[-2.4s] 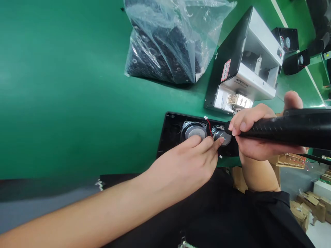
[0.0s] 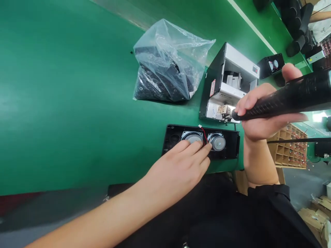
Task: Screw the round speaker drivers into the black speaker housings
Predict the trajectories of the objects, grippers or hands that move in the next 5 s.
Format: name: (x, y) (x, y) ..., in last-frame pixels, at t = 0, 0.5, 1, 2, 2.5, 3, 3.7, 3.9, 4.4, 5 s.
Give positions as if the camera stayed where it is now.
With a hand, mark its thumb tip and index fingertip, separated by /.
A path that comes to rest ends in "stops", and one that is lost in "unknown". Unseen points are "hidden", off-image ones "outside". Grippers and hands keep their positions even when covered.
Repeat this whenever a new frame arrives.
black electric screwdriver: (287, 98) (289, 142) (263, 161) (255, 158) (251, 156) (254, 167) (262, 181) (264, 185) (298, 129) (282, 102)
left hand: (204, 158)/(203, 162) (202, 158)/(201, 160) (197, 160)/(201, 158) (197, 160)/(201, 159) (195, 161)/(202, 160) (192, 163)/(203, 162) (189, 163)/(204, 160) (191, 161)/(202, 160) (189, 144)/(196, 144) (194, 145)/(195, 145)
right hand: (302, 114)/(282, 67) outside/(309, 113) (295, 184)/(272, 137) unknown

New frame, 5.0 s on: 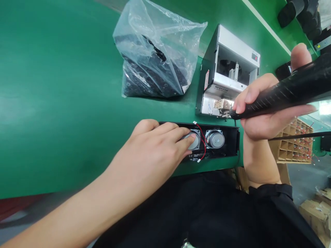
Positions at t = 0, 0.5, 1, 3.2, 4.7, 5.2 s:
black electric screwdriver: (287, 92) (274, 131) (249, 126) (282, 183) (259, 134) (265, 134)
left hand: (190, 144)/(192, 143) (189, 145)/(192, 145) (187, 147)/(195, 143) (206, 167)/(208, 160) (191, 145)/(192, 138) (189, 145)/(192, 137)

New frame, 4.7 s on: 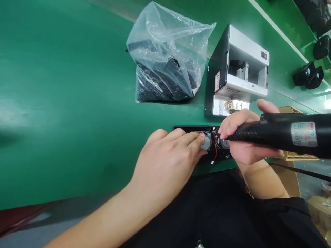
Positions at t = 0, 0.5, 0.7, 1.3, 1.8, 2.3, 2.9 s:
black electric screwdriver: (279, 133) (285, 133) (287, 135) (288, 136) (286, 137) (286, 139) (286, 147)
right hand: (288, 166)/(259, 103) (297, 161)/(267, 106) (301, 162)/(266, 112) (296, 166)/(270, 110) (303, 169)/(267, 113) (294, 166)/(271, 111) (300, 179)/(271, 114)

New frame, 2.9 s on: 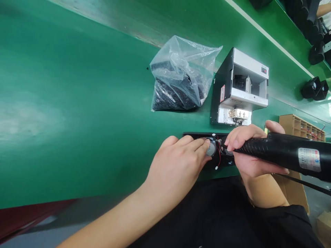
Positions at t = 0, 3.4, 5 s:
black electric screwdriver: (283, 152) hidden (294, 183)
left hand: (206, 151)/(208, 144) (203, 152)/(210, 142) (206, 174)/(207, 142)

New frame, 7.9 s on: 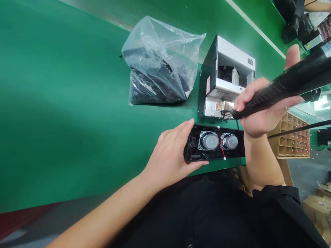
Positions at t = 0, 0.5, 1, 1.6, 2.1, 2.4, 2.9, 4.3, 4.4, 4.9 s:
black electric screwdriver: (284, 87) (284, 148) (269, 170) (245, 115) (249, 113) (243, 114) (242, 98) (299, 108) (297, 94) (291, 113)
left hand: (206, 158)/(193, 121) (204, 155)/(205, 139) (206, 157)/(199, 136) (205, 164)/(194, 122) stops

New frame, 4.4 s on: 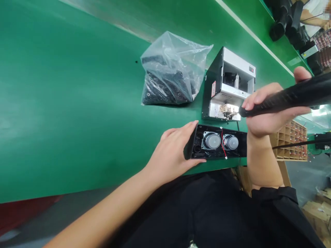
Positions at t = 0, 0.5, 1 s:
black electric screwdriver: (290, 98) (285, 114) (254, 164)
right hand: (320, 106)/(296, 74) (326, 123)/(295, 84) (246, 198)/(268, 136)

